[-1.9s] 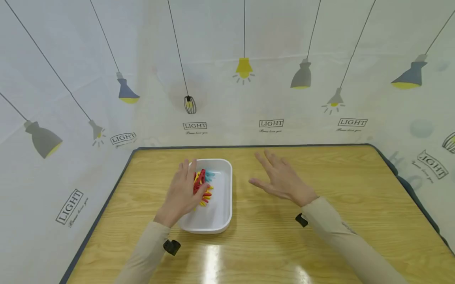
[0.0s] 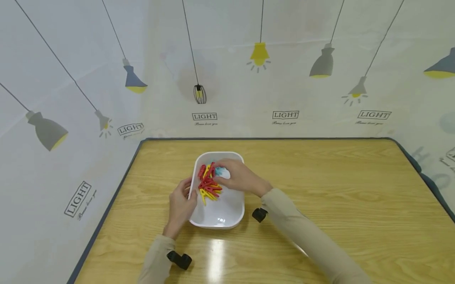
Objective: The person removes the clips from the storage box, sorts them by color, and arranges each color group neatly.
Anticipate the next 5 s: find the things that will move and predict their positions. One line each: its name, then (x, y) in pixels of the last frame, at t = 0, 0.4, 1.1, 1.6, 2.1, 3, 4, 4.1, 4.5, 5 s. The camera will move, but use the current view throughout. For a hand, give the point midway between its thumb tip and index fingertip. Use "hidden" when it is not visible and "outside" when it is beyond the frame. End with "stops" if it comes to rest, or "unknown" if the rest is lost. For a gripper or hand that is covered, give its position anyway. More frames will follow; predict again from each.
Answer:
red clothes clip: hidden hidden (201, 174) (202, 172) (202, 170) (222, 160) (243, 160) (246, 160) (255, 162) (260, 170)
right hand: (214, 173) (204, 170) (203, 171) (204, 174) (203, 169) (227, 154) (249, 155) (252, 156) (261, 158) (266, 168)

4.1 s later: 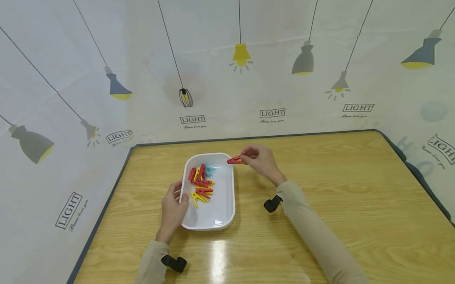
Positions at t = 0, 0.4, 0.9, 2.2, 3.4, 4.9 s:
red clothes clip: (235, 160) (245, 161) (250, 169) (248, 173) stops
right hand: (241, 156) (250, 158) (256, 167) (254, 179) (240, 155) (204, 161)

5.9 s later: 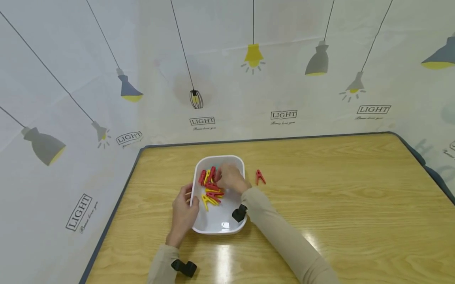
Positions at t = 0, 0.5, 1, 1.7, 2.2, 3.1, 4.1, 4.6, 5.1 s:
red clothes clip: (213, 187) (207, 183) (208, 171) (222, 164) (236, 163) (257, 163) (272, 168) (274, 173) (272, 174)
right hand: (220, 181) (218, 180) (216, 170) (229, 163) (243, 162) (263, 163) (277, 169) (279, 173) (276, 175)

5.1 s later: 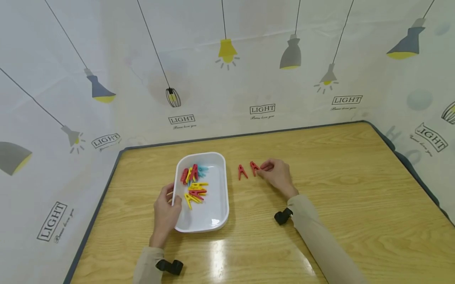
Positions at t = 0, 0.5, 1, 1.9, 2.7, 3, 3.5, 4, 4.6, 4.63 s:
yellow clothes clip: (196, 188) (196, 188) (196, 188) (196, 188) (196, 188) (196, 188) (196, 188) (192, 188) (186, 181) (186, 180)
right hand: (258, 169) (257, 167) (242, 159) (208, 159) (196, 164) (195, 168) (198, 185) (198, 184) (195, 175) (195, 174)

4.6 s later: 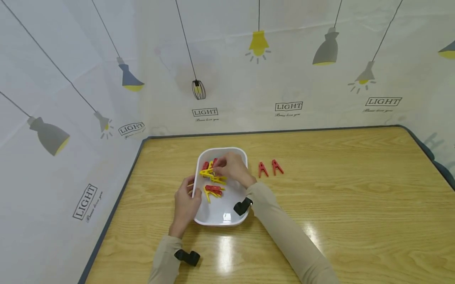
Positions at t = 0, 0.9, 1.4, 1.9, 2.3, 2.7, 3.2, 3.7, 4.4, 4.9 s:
yellow clothes clip: (206, 173) (225, 161) (239, 162) (249, 165) (256, 168) (265, 175) (267, 185) stops
right hand: (215, 168) (234, 157) (247, 158) (256, 163) (263, 165) (272, 172) (274, 181) (276, 182) (272, 189) (264, 168)

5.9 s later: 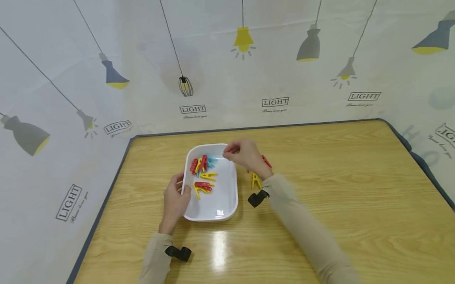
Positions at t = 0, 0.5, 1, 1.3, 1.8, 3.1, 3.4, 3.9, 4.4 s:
red clothes clip: (193, 166) (193, 166) (193, 166) (193, 166) (192, 166) hidden (195, 160) (196, 159) (206, 154)
right hand: (225, 154) (211, 155) (199, 157) (194, 161) (194, 166) (195, 159) (200, 155) (204, 156) (215, 153)

